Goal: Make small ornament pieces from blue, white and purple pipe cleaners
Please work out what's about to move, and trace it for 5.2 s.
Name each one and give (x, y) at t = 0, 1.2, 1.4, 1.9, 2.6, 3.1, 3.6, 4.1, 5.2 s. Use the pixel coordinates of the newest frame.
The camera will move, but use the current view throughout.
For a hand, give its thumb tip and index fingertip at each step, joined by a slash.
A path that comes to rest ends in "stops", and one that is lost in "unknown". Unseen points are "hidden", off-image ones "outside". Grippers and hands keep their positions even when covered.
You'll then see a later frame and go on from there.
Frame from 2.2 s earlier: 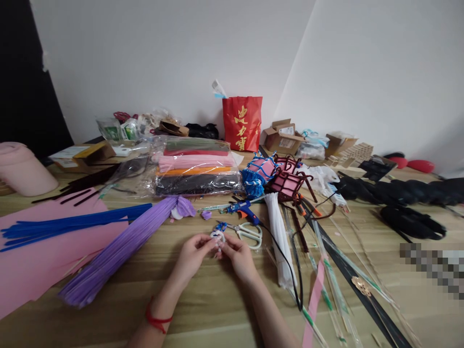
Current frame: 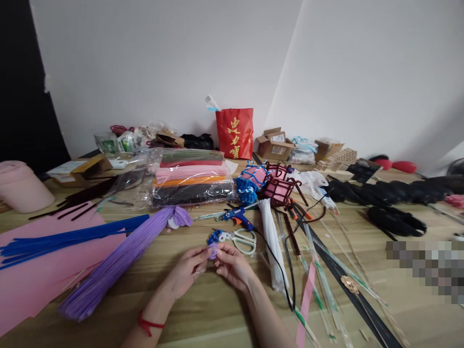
small purple pipe cleaner coil: (212, 251) (205, 248) (205, 247) (213, 249) (222, 244) (226, 243) (239, 238) (229, 238) (192, 244)
purple and white pipe cleaner cup: (180, 217) (180, 217) (180, 217) (180, 217) (185, 219) (200, 247) (190, 232) (173, 223) (183, 250)
right hand: (218, 253)/(215, 250) (210, 260)/(210, 245) (201, 268)/(209, 237) (209, 256)/(210, 240) (219, 248)/(220, 240) (222, 244)/(218, 236) (236, 235)/(230, 231) (233, 236)/(229, 229) (234, 239)/(237, 232)

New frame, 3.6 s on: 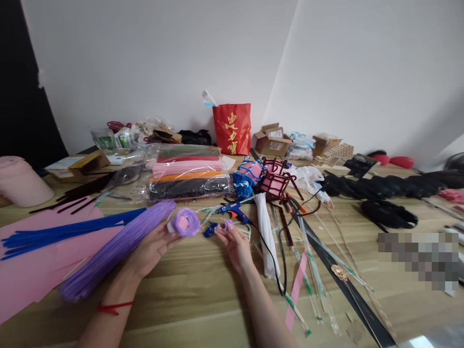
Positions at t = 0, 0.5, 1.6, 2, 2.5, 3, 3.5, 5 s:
white pipe cleaner ornament: hidden hidden (227, 227) (222, 233) (214, 242) (216, 273) (212, 286) (212, 286)
small purple pipe cleaner coil: (227, 225) (217, 225) (181, 230) stops
purple and white pipe cleaner cup: (185, 223) (169, 215) (178, 240) (181, 241) (181, 242) (183, 242) (187, 238) (189, 250)
blue pipe cleaner ornament: (210, 230) (210, 230) (210, 230) (209, 229) (215, 228) (210, 229) (205, 231) (194, 250)
left hand: (177, 233)/(179, 219) (162, 235)/(166, 218) (184, 239)/(187, 233) (188, 241)/(190, 233) (189, 242)/(189, 235) (188, 243)/(190, 237) (182, 232)/(189, 229) (194, 244)/(194, 236)
right hand: (229, 227)/(225, 223) (227, 228)/(224, 221) (228, 231)/(232, 224) (211, 237)/(210, 229) (219, 233)/(220, 232) (216, 234)/(216, 235) (213, 240)/(212, 240) (202, 248)/(201, 245)

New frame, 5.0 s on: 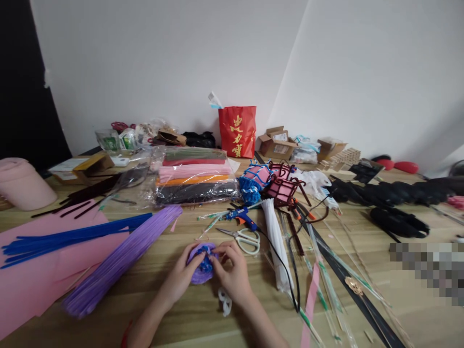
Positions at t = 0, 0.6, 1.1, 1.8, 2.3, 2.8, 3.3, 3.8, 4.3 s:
white pipe cleaner ornament: (225, 302) (225, 302) (225, 302) (225, 302) (225, 302) (225, 302) (226, 302) (215, 259) (207, 256)
purple and white pipe cleaner cup: (202, 263) (203, 264) (206, 264) (207, 265) (204, 267) (206, 267) (188, 251) (199, 256) (205, 261)
blue pipe cleaner ornament: (205, 261) (204, 263) (208, 264) (210, 265) (206, 268) (208, 267) (189, 248) (201, 251) (203, 262)
left hand: (204, 254)/(204, 245) (202, 257)/(207, 245) (207, 255)/(210, 243) (208, 257)/(211, 244) (205, 255)/(211, 245) (206, 257)/(211, 246) (186, 244)/(189, 237) (205, 253)/(205, 240) (213, 269)/(210, 241)
right hand: (213, 259)/(212, 255) (210, 259)/(211, 248) (211, 257)/(217, 253) (215, 254)/(216, 253) (211, 261)/(215, 256) (211, 258)/(216, 254) (218, 314)/(219, 286) (221, 265)/(224, 252) (215, 261)/(206, 258)

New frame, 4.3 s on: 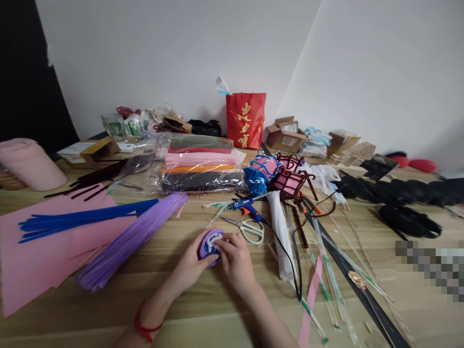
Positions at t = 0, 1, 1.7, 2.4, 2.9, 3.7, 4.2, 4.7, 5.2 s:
white pipe cleaner ornament: (212, 243) (210, 244) (209, 247) (215, 251) (210, 247) (217, 245) (217, 248) stops
purple and white pipe cleaner cup: (210, 247) (209, 247) (210, 251) (215, 256) (210, 253) (217, 253) stops
blue pipe cleaner ornament: (207, 248) (208, 249) (207, 251) (211, 251) (213, 251) (217, 250) hidden hidden hidden
left hand: (217, 255)/(215, 229) (208, 243)/(209, 230) (210, 242)/(215, 232) (221, 254)/(221, 237) (215, 246)/(216, 235) (216, 243)/(221, 232) (214, 244)/(221, 234) (213, 249)/(217, 230) (209, 247)/(216, 233)
right hand: (219, 248)/(211, 244) (213, 254)/(208, 241) (217, 248)/(212, 245) (222, 245)/(231, 238) (221, 238)/(215, 235) (222, 248)/(220, 239) (217, 258)/(216, 237) (217, 259)/(214, 235) (214, 257)/(212, 235)

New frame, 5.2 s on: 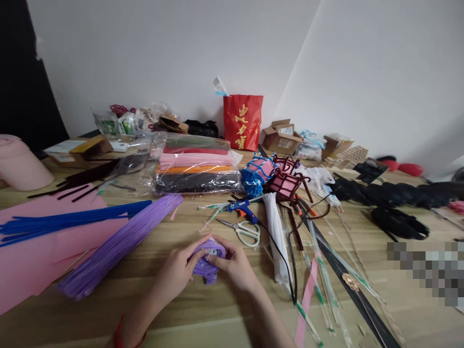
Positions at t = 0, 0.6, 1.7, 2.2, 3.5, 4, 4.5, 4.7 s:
white pipe cleaner ornament: (212, 253) (211, 253) (210, 251) (209, 250) (209, 240) hidden hidden hidden
small purple pipe cleaner coil: (210, 277) (210, 277) (210, 277) (210, 277) (210, 277) (202, 289) (212, 257) (226, 243)
purple and white pipe cleaner cup: (208, 257) (209, 257) (208, 255) (206, 257) (207, 241) (184, 236) (188, 238) (193, 242)
left hand: (204, 250)/(211, 235) (202, 249)/(211, 236) (200, 250)/(208, 234) (202, 249)/(206, 238) (207, 257)/(205, 224) (183, 230)/(184, 230) (183, 229)/(186, 227) (187, 231)/(190, 227)
right hand: (208, 260)/(206, 237) (208, 258)/(206, 239) (209, 257)/(208, 237) (207, 256)/(205, 243) (223, 238)/(207, 245) (201, 294)/(208, 266) (210, 261)/(213, 254) (220, 244)/(220, 234)

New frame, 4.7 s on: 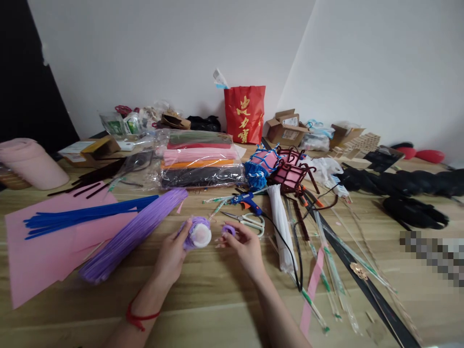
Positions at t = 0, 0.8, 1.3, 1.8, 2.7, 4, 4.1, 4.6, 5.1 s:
small purple pipe cleaner coil: (228, 231) (210, 239) (211, 240) (215, 235) (215, 233) (213, 229) (213, 228) (217, 232) (219, 234)
purple and white pipe cleaner cup: (198, 233) (196, 233) (199, 235) (199, 236) (202, 235) (200, 234) (199, 232) (204, 228) (217, 238)
left hand: (192, 222)/(195, 219) (197, 228)/(197, 234) (201, 229)/(202, 236) (198, 225)/(202, 226) (209, 231)/(211, 225) (208, 231)/(210, 224) (208, 231)/(208, 223) (210, 237)/(206, 227) (222, 254)/(221, 238)
right hand: (224, 233)/(224, 225) (214, 247)/(209, 232) (211, 247)/(209, 248) (211, 245)/(215, 226) (214, 245)/(216, 223) (220, 237)/(214, 227) (220, 236)/(216, 224) (217, 242)/(216, 228) (217, 245)/(214, 228)

